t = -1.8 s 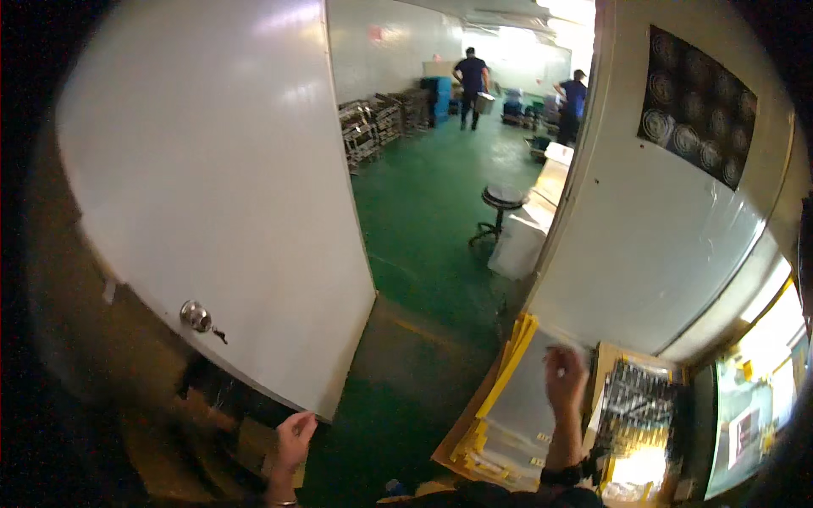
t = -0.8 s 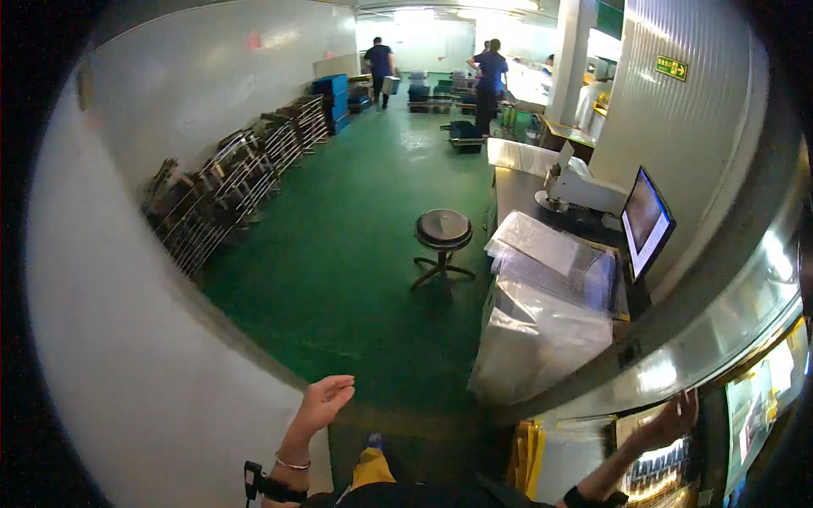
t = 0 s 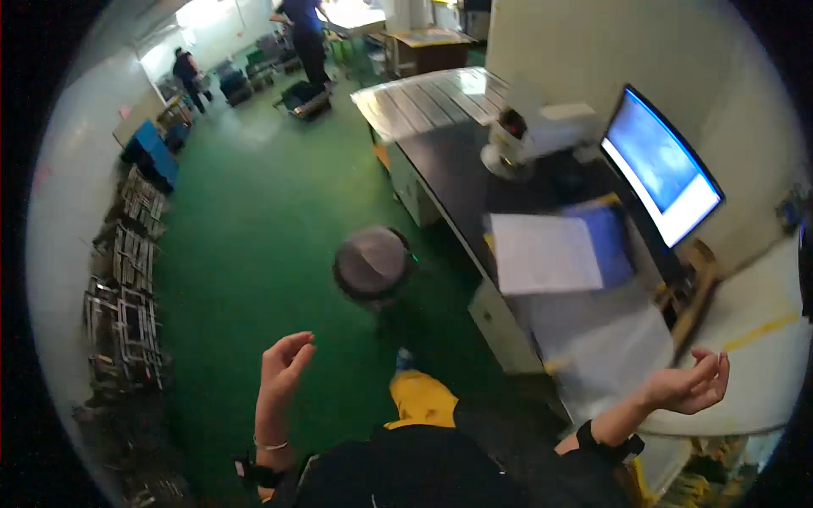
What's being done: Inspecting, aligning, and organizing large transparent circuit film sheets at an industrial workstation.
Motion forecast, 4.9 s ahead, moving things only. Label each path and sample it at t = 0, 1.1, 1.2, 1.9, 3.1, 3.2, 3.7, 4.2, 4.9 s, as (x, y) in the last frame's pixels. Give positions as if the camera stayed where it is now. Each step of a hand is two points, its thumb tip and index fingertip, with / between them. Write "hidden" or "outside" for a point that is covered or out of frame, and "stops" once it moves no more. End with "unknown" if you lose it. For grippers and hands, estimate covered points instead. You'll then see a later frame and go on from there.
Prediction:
transparent patterned circuit film sheets: (427, 102) (427, 102) (427, 102) (427, 102) (411, 103) (412, 102) (408, 101) (387, 99) (393, 125)
round black stool: (373, 263) (373, 263) (373, 263) (384, 243) hidden hidden hidden hidden hidden
left hand: (311, 348)/(309, 336) (364, 174)/(368, 175) (360, 188)/(363, 191) (325, 231)/(324, 237) (394, 146)/(397, 129) (396, 145)/(401, 130) (401, 140)/(407, 135) (325, 112)/(321, 105) (321, 125)/(322, 124)
right hand: (712, 356)/(721, 357) (442, 309)/(450, 312) (446, 309)/(454, 311) (432, 349)/(441, 352) (460, 191)/(462, 188) (464, 190)/(467, 190) (468, 195)/(470, 196) (470, 196)/(472, 197) (462, 200)/(464, 201)

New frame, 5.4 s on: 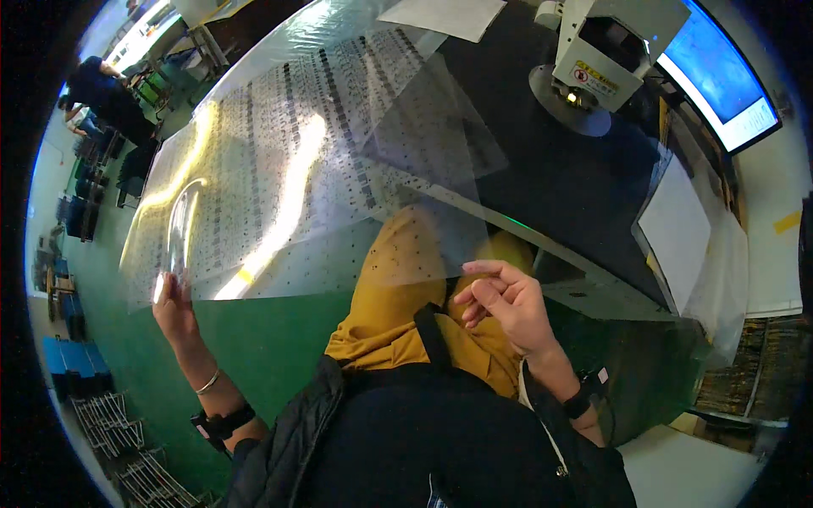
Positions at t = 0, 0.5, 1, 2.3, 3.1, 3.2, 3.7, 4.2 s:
transparent patterned circuit film sheets: (305, 171) (297, 175) (304, 178) (310, 170) (282, 175) (278, 173) (265, 176) (278, 185)
left hand: (165, 278)/(168, 271) (162, 289)/(154, 277) (153, 292)/(159, 283) (177, 264)/(177, 253) (191, 260)/(180, 256) (189, 261)/(177, 257) (188, 259)/(171, 252) (196, 263)/(177, 255)
right hand: (477, 287)/(464, 272) (473, 287)/(457, 282) (504, 212)/(476, 214) (501, 179)/(511, 163) (525, 234)/(545, 203) (519, 247)/(550, 195) (531, 227)/(553, 197) (558, 261)/(551, 242)

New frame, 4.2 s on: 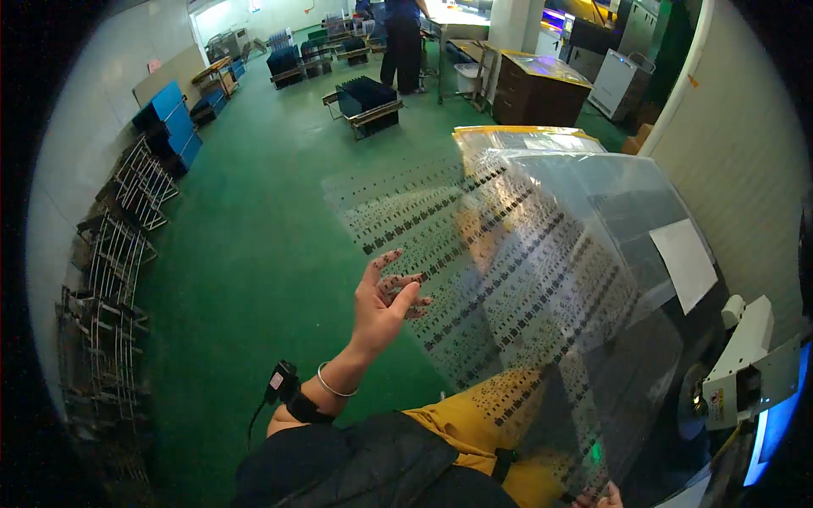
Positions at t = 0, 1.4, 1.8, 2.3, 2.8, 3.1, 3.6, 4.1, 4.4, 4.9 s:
transparent patterned circuit film sheets: (508, 292) (585, 336) (589, 340) (592, 340) (571, 402) (582, 418) (628, 455) (639, 452) (639, 450) (609, 493)
left hand: (413, 284)/(397, 252) (394, 272)/(390, 249) (396, 269)/(394, 245) (394, 269)/(391, 242) (414, 311)/(417, 292) (435, 313)/(451, 310) (570, 343)/(565, 342) (581, 351)/(581, 348) (582, 352)/(583, 349) (613, 375)/(637, 340)
right hand: (606, 496)/(609, 480) (576, 495)/(593, 484) (572, 501)/(596, 488) (562, 504)/(594, 492) outside outside unknown

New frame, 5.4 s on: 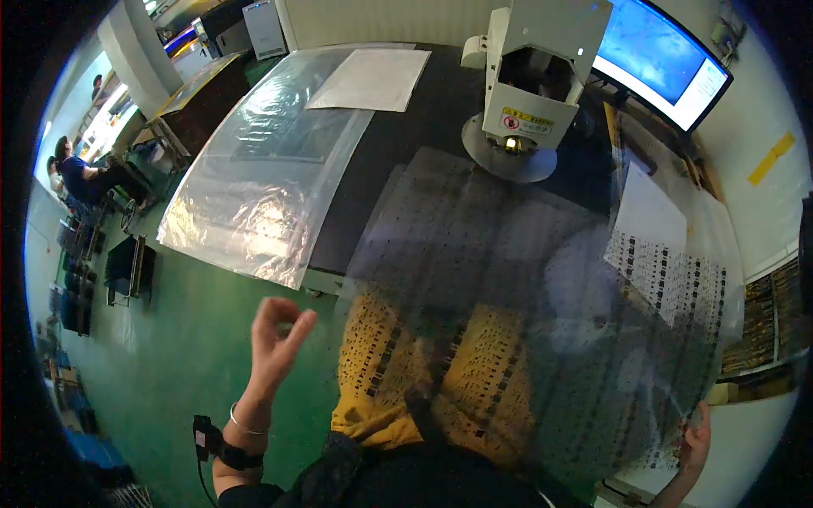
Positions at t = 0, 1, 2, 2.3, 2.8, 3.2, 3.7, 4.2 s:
transparent patterned circuit film sheets: (527, 317) (556, 314) (557, 309) (557, 307) (558, 308) (558, 305) (561, 309) (617, 316)
left hand: (312, 317)/(307, 308) (402, 299)/(404, 301) (401, 291)/(405, 295) (401, 289)/(407, 295) (401, 288)/(408, 297) (399, 286)/(406, 295) (393, 303)/(401, 304) (431, 292)/(432, 269)
right hand: (688, 429)/(703, 402) (694, 436)/(712, 416) (693, 431)/(709, 412) (693, 431)/(710, 412) (695, 430)/(711, 412) (692, 429)/(710, 409) (690, 431)/(698, 413) (676, 441)/(691, 423)

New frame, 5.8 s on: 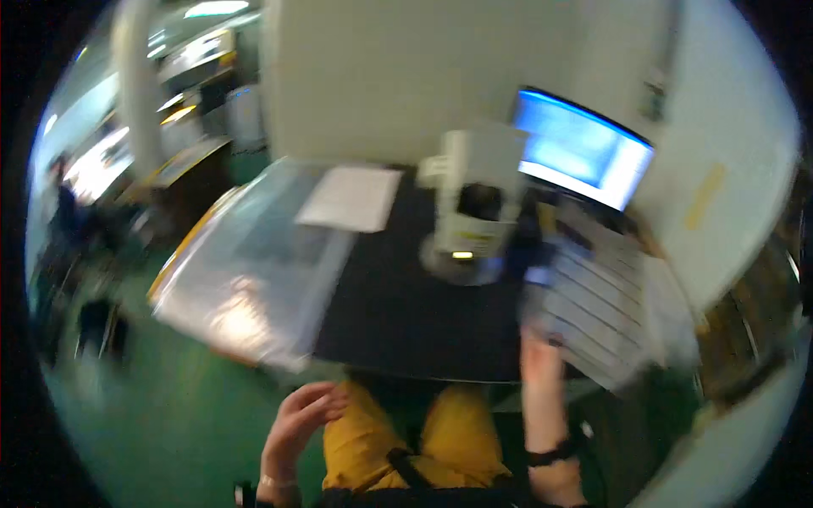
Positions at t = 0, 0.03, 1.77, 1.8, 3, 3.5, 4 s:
black circuit film sheets: (273, 235) (273, 235) (273, 235) (273, 235) (268, 270) (231, 289) (116, 347)
large clear plastic bag: (260, 260) (260, 260) (253, 270) (254, 268) (246, 272) (240, 272) (250, 263)
left hand: (321, 399)/(328, 388) (326, 398)/(333, 387) (216, 301)/(210, 298) (206, 302)/(201, 298) (256, 319)/(252, 311) (146, 310)/(148, 311) unknown
right hand: (534, 330)/(539, 317) (541, 331)/(542, 317) (286, 320)/(289, 315) (287, 317)/(290, 315) (276, 302)/(276, 300) (304, 319)/(299, 304) (323, 311)/(318, 294)

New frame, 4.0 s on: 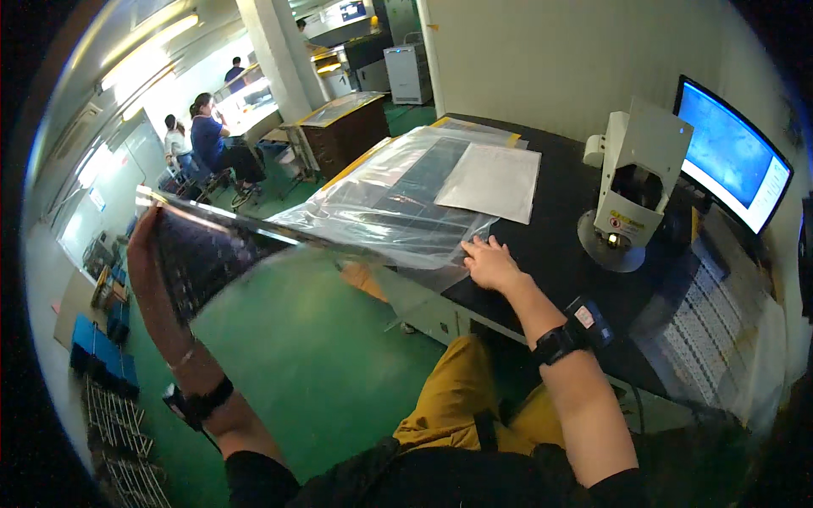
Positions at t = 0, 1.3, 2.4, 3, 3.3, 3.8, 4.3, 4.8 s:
black circuit film sheets: (241, 254) (270, 124) (535, 12) (600, 75) (601, 74) (594, 94) (568, 128) (553, 166)
large clear plastic bag: (400, 203) (394, 275) (361, 193) (280, 240) stops
left hand: (152, 211)/(163, 206) (293, 280)/(327, 268) (348, 224)/(361, 221) (404, 212)/(425, 193) (392, 171)/(400, 149) (386, 174)/(396, 170) (356, 226)/(364, 217) (357, 247)/(363, 238)

